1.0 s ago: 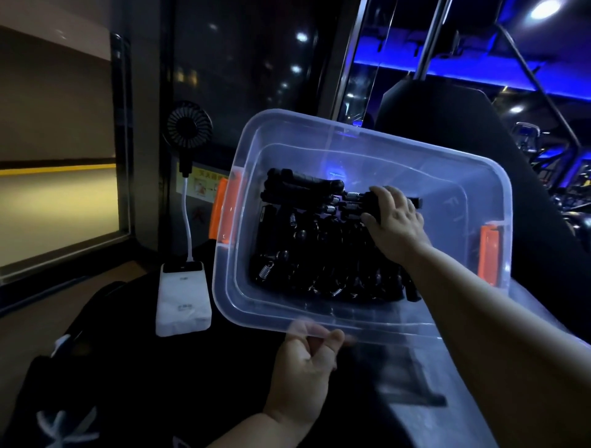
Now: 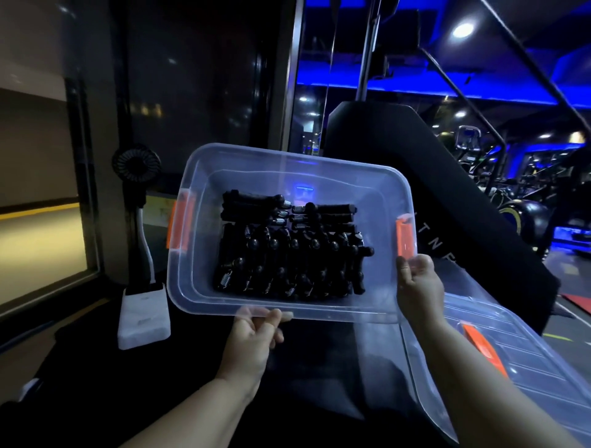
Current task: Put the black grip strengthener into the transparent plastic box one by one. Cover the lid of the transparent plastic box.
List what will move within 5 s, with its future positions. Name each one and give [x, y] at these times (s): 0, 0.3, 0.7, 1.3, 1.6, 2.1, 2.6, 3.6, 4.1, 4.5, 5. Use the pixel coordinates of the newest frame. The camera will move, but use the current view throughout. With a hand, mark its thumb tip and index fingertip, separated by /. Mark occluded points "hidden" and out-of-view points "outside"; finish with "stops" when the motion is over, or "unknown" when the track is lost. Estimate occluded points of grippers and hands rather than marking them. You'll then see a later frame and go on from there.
transparent plastic box with orange latches: [292, 236] [320, 235] [321, 229] [324, 225] [320, 226] [318, 236] [318, 222] [316, 205] stops
transparent lid with orange handle: [489, 360] [489, 360] [489, 360] [489, 360] [489, 360] [489, 360] [489, 360] [489, 360] [489, 360] [493, 326] [524, 305]
left hand: [275, 310]/[270, 313] [293, 294]/[290, 299] [292, 234]/[281, 271] [235, 201]/[225, 199] [240, 186]/[238, 199] [249, 195]/[250, 200] [255, 187]/[248, 196] [298, 203]/[268, 193] [444, 261]/[424, 254] [430, 310]/[396, 321] [451, 292]/[431, 295]
right hand: [403, 258]/[408, 269] [428, 258]/[431, 268] [429, 236]/[429, 254] [413, 222]/[427, 232] [396, 211]/[416, 219] [367, 206]/[387, 206] [367, 210]/[389, 199] [387, 221]/[413, 214] [481, 287]/[516, 291] [539, 353]/[579, 364] [569, 352]/outside

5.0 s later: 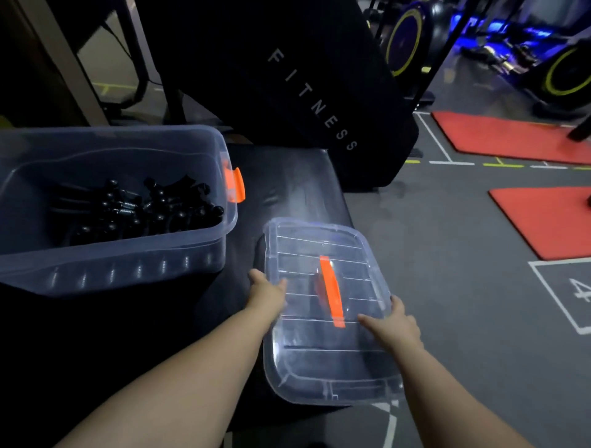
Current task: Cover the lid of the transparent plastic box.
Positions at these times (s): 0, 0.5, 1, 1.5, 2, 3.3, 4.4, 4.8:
transparent plastic box with orange latches: [111, 211] [111, 211] [111, 211] [111, 211] [111, 211] [111, 211] [103, 201] [118, 201]
transparent lid with orange handle: [331, 297] [338, 180] [212, 145] [161, 198] [172, 201] [178, 208] [169, 204] [174, 201]
left hand: [281, 278]/[266, 279] [268, 162]/[243, 152] [97, 137]/[60, 140] outside outside outside outside outside
right hand: [357, 316]/[393, 296] [416, 216]/[480, 216] [248, 169]/[284, 174] [194, 175]/[225, 158] [217, 170]/[238, 156] [220, 173]/[241, 168] [222, 172]/[241, 182] [234, 169]/[247, 177]

